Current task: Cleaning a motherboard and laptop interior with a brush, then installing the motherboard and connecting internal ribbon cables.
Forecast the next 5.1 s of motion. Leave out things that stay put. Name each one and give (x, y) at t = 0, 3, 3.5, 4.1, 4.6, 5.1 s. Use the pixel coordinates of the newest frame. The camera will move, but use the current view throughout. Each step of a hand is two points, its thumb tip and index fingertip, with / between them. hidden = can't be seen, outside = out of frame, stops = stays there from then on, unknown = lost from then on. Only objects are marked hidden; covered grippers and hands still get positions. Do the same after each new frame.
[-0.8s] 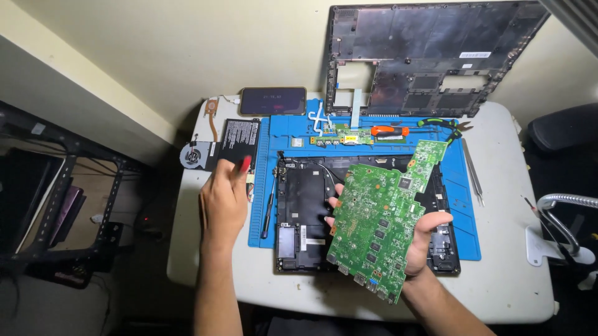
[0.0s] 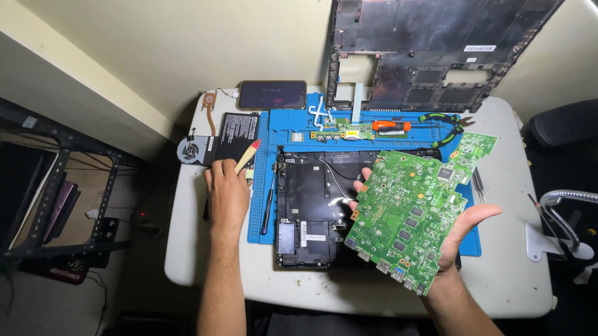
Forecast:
green laptop motherboard: (411, 217) hidden hidden (449, 186) stops
wooden brush with red tip: (241, 164) (303, 174) (296, 182) (280, 215) (306, 230) (342, 276)
left hand: (243, 171)/(236, 166) (310, 171)/(314, 169) (303, 184)/(305, 182) (284, 218)/(285, 221) (300, 229)/(317, 227) (341, 279)/(348, 276)

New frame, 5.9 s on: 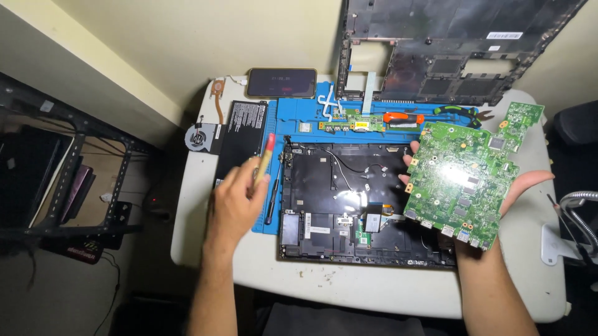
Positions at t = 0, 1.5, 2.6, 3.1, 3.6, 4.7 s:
green laptop motherboard: (462, 179) (384, 177) (389, 182) (397, 149) (377, 177) (416, 180)
wooden brush with red tip: (261, 171) (244, 167) stops
left hand: (266, 180)/(263, 169) (345, 176)/(353, 172) (341, 175)/(339, 161) (362, 198)/(370, 175) (320, 164)/(332, 155) (372, 190)/(373, 200)
right hand: (548, 179)/(433, 130) (386, 230)/(410, 133) (402, 235)/(431, 142) (378, 205)/(455, 141) (442, 190)/(419, 169) (483, 221)/(482, 213)

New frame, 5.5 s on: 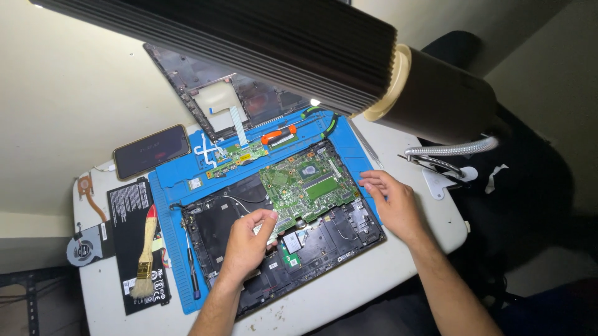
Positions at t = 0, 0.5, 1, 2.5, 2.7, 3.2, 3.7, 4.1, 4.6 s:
left hand: (275, 214)/(282, 220) (269, 198)/(282, 211) (274, 200)/(271, 222) (277, 231)/(274, 211) stops
right hand: (368, 185)/(361, 177) (337, 231)/(334, 208) (319, 248)/(319, 226) (322, 251)/(309, 228) (357, 211)/(349, 195) (356, 190)/(352, 177) (339, 167)/(330, 151) (321, 170)/(314, 151) (293, 146)/(285, 145)

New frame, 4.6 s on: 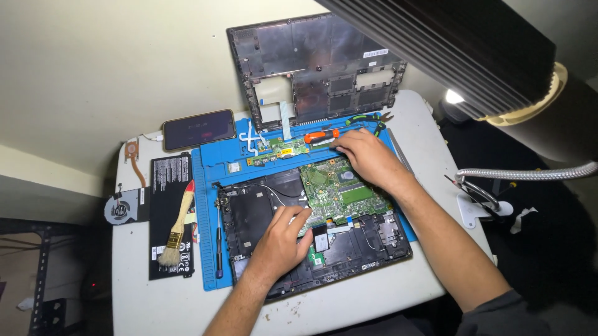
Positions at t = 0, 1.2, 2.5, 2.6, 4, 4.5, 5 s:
right hand: (338, 149)/(330, 147) (317, 168)/(311, 164) (371, 174)/(375, 166) (372, 173)/(374, 166) (315, 166)/(316, 167) (312, 168)/(312, 160) (380, 174)/(379, 165)

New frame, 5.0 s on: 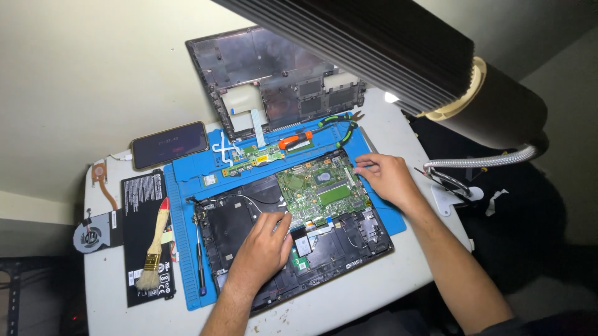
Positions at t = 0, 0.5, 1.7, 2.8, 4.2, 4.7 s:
wide black ribbon cable with pale label: (302, 244) (302, 244) (305, 258) (313, 275) hidden hidden
thin black and white wires: (253, 203) (253, 203) (253, 203) (260, 206) (261, 220) (253, 208)
left hand: (288, 233)/(290, 215) (288, 233)/(290, 213) (281, 249)/(272, 219) (261, 217)/(268, 213) (254, 227)/(259, 213) (258, 232)/(252, 222)
right hand: (355, 169)/(354, 160) (348, 171)/(353, 167) (305, 283)/(300, 251) (305, 281)/(306, 268) (274, 237)/(269, 213) (268, 224)/(265, 213)

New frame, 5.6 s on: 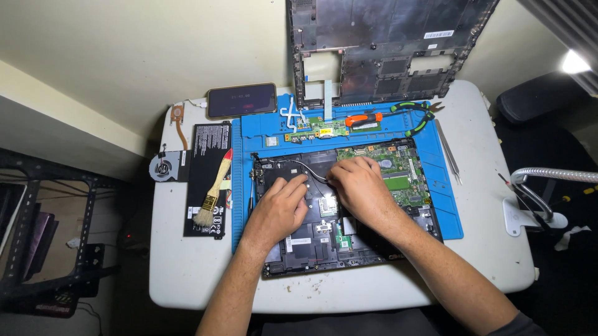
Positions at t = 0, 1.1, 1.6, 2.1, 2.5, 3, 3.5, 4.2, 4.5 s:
right hand: (331, 185)/(330, 181) (324, 192)/(329, 187) (321, 192)/(328, 190) (330, 190)/(331, 187) (320, 192)/(326, 187) (336, 186)/(334, 182) (336, 184)/(333, 180) (331, 190)/(329, 187) (322, 193)/(320, 193)

